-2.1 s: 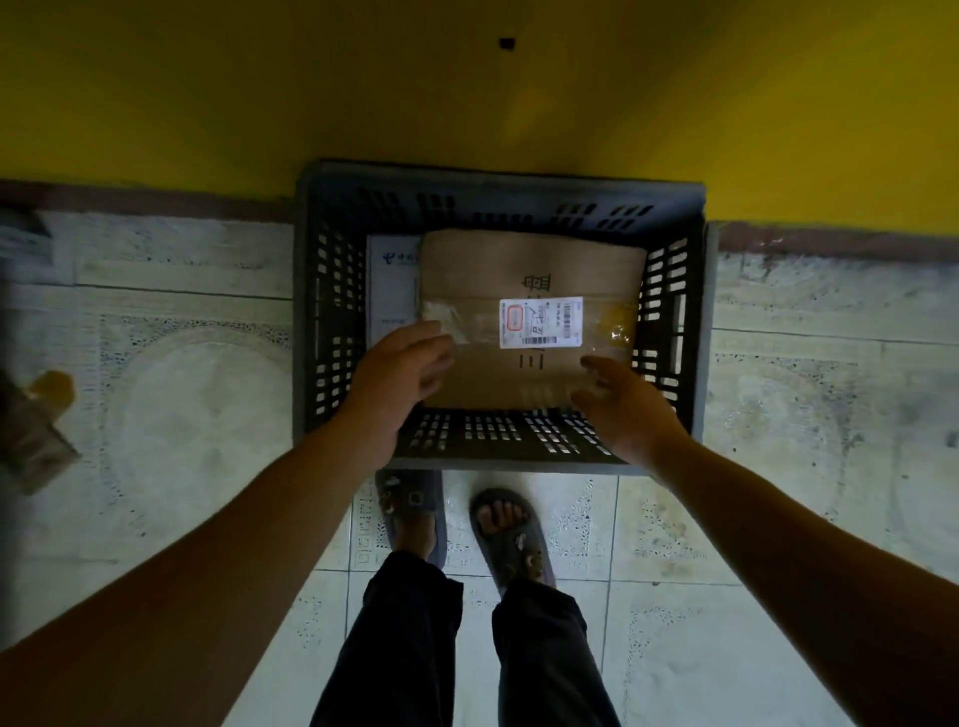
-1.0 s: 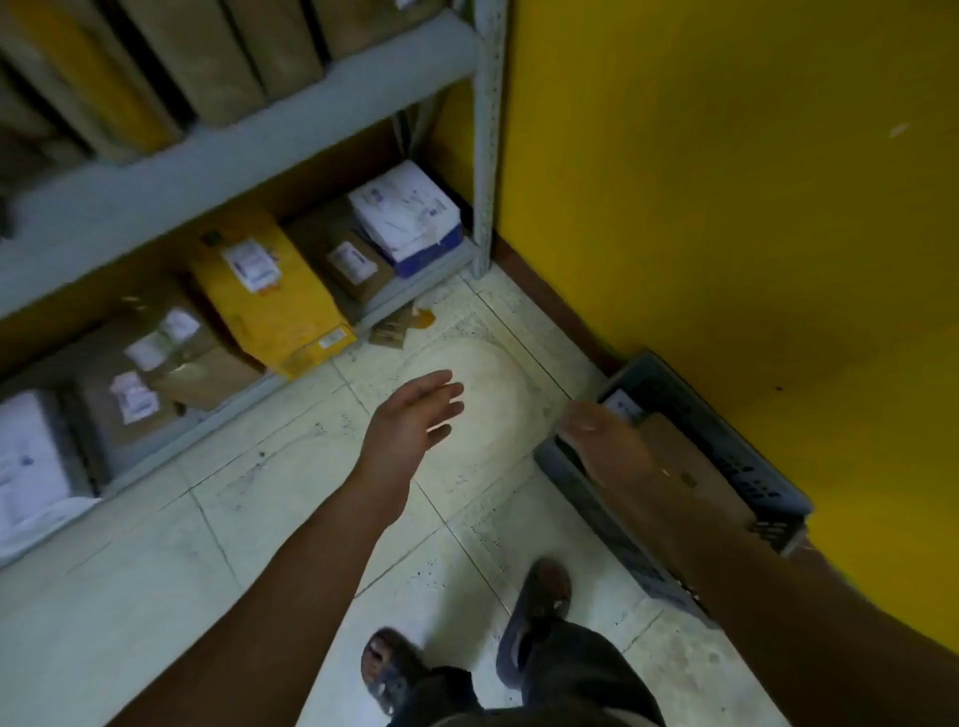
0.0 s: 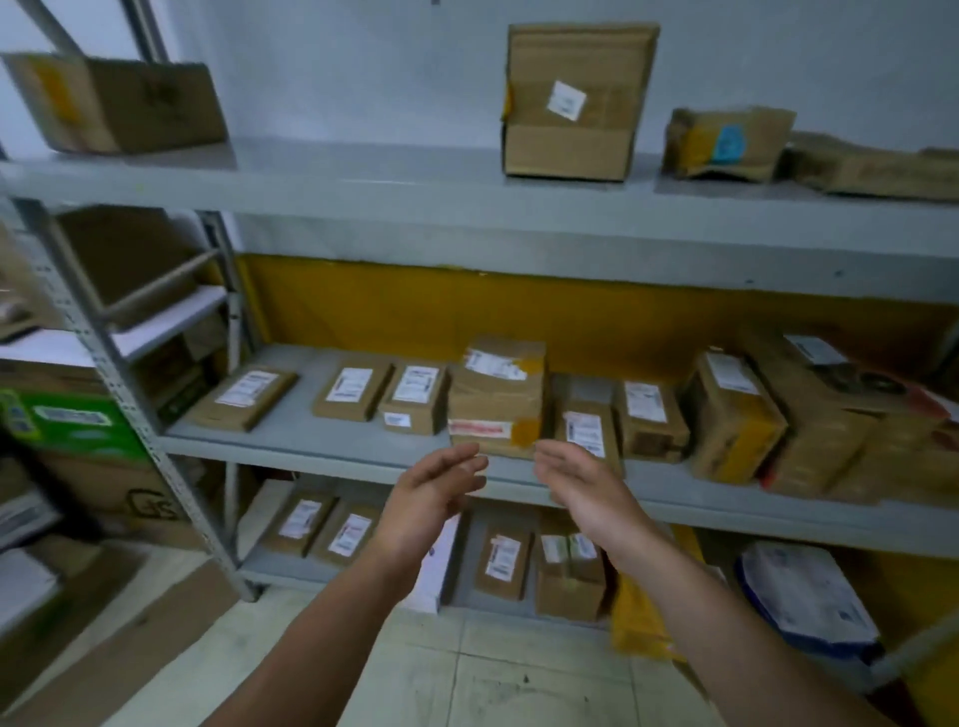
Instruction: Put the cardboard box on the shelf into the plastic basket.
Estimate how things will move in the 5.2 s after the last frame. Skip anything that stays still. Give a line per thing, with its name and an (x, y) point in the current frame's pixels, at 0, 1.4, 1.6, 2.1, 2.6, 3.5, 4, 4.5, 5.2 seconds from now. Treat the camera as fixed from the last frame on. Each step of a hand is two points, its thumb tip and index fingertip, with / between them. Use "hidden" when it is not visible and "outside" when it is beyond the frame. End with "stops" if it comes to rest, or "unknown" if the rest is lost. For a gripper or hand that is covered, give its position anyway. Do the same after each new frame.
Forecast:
tall brown box with white barcode label: (577, 102) (577, 102) (577, 102) (571, 112) (544, 94) (506, 60) (500, 91) (503, 90) (506, 54)
left hand: (475, 465)/(483, 447) (439, 122)/(455, 101) (462, 75)/(473, 44) outside/(508, 12) (506, 17)/(514, 26) (471, 68)/(443, 24) (456, 86)/(437, 45) (456, 86)/(436, 43) (435, 63)/(411, 13)
right hand: (532, 457)/(530, 437) (507, 138)/(495, 119) (561, 81)/(553, 56) outside/(642, 16) (593, 11)/(586, 26) (523, 28)/(546, 13) (513, 64)/(540, 42) (508, 63)/(539, 44) (509, 16)/(534, 14)

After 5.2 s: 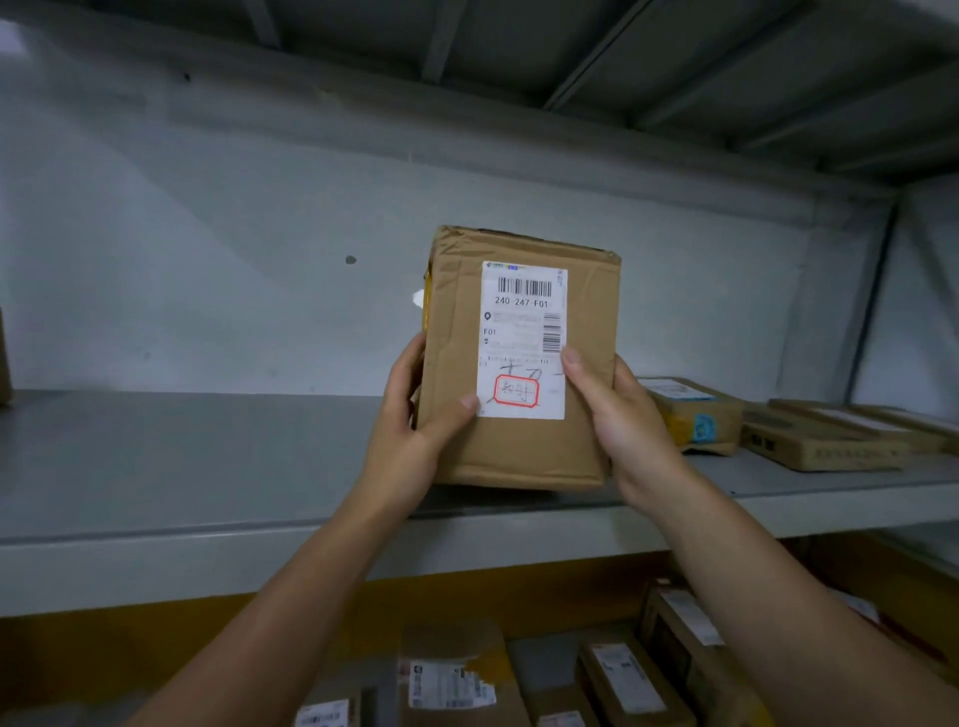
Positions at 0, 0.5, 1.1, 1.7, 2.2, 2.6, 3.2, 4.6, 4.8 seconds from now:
tall brown box with white barcode label: (520, 360) (766, 388) outside outside hidden hidden outside outside outside
left hand: (477, 392)/(432, 329) (733, 452)/(649, 351) outside outside outside unknown
right hand: (563, 347)/(568, 336) (852, 385)/(842, 371) outside unknown

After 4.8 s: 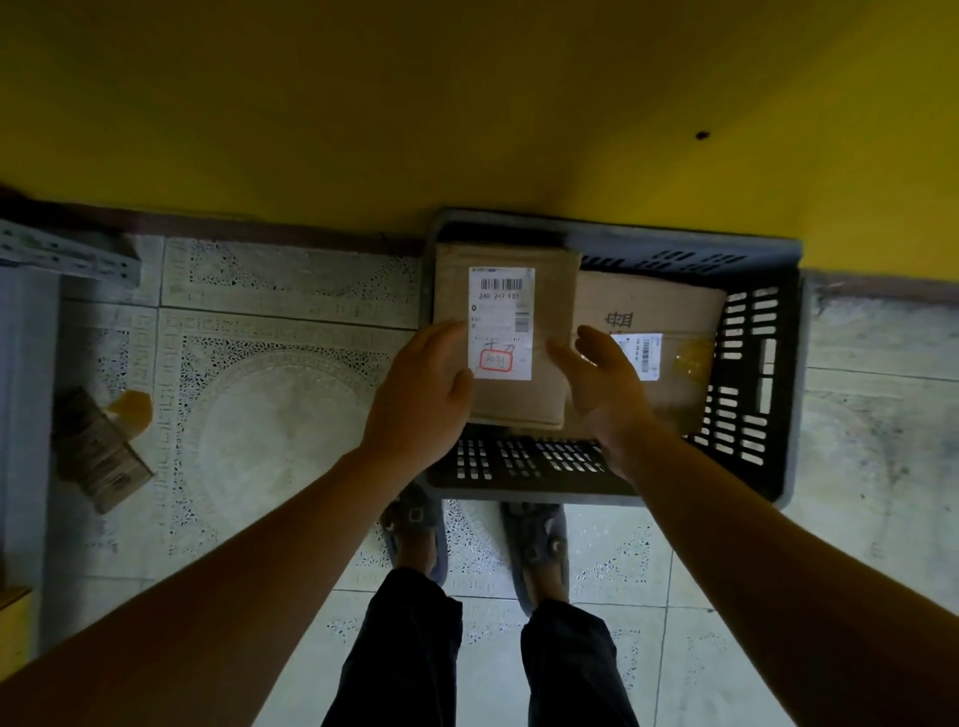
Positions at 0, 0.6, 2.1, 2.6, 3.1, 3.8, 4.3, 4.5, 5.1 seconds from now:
left hand: (467, 362)/(468, 317) (207, 618)/(203, 492) unknown
right hand: (554, 337)/(571, 325) (467, 468)/(471, 409) unknown

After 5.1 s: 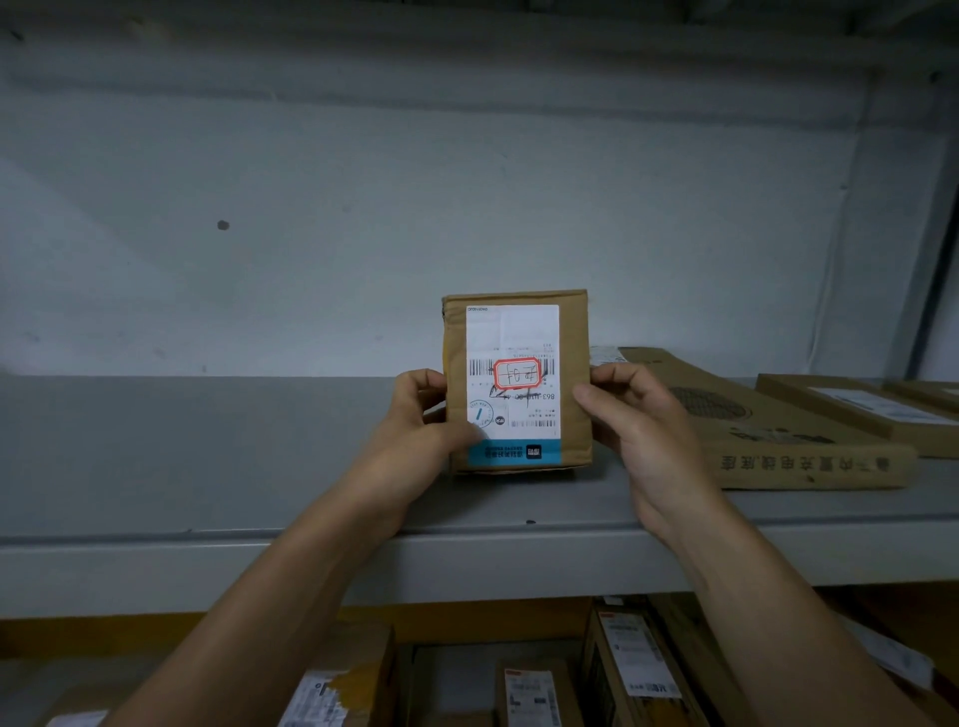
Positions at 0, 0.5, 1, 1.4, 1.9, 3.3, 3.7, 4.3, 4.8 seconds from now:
small brown box with blue sticker: (517, 382) (499, 383) (558, 425) outside hidden hidden hidden hidden hidden
left hand: (480, 426)/(461, 388) (475, 377)/(454, 342) (486, 383)/(493, 360) outside unknown
right hand: (577, 390)/(580, 376) (583, 383)/(577, 360) (734, 462)/(704, 439) outside unknown

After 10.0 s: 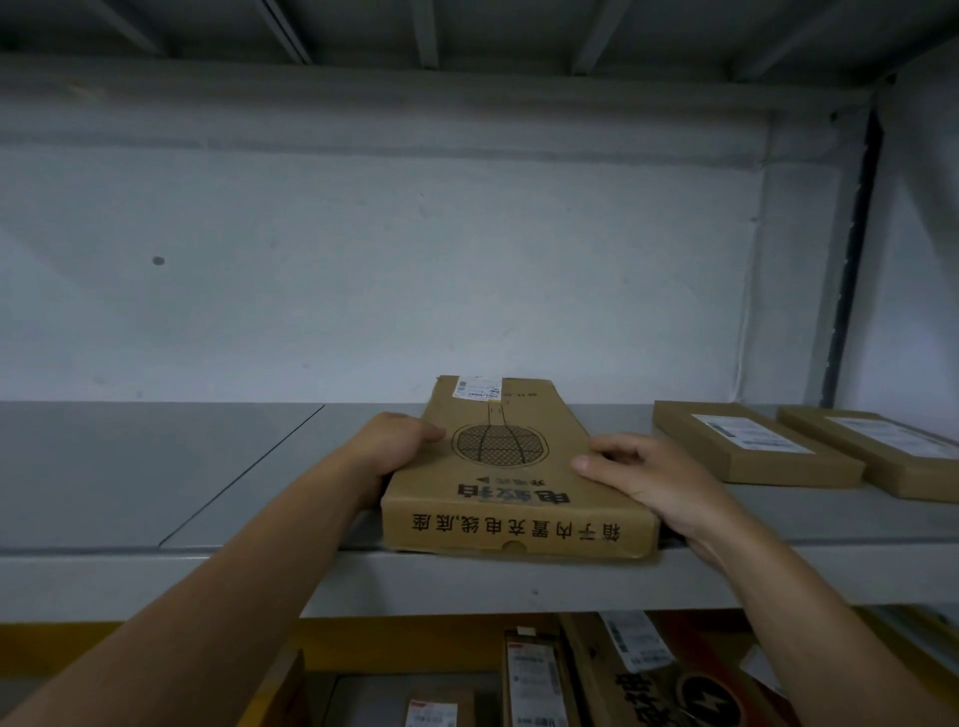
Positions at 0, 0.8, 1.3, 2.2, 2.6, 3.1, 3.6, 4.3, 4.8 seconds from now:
long flat box with mosquito swatter print: (509, 465) (491, 474) (482, 514) (484, 550) (485, 550) (487, 552) (486, 553) (481, 534) (459, 480)
left hand: (442, 432)/(437, 438) (407, 439)/(398, 398) (386, 384)/(386, 378) (384, 400)/(374, 375) (415, 414)/(387, 379) (418, 433)/(387, 385) (416, 425)/(389, 388) (416, 453)/(395, 419) (370, 421)/(379, 415)
right hand: (570, 456)/(572, 440) (549, 418)/(557, 409) (542, 458)/(542, 412) (524, 426)/(533, 402) (538, 389)/(563, 366) (540, 400)/(565, 368) (540, 400)/(561, 370) (542, 392)/(568, 369) (518, 423)/(545, 398)

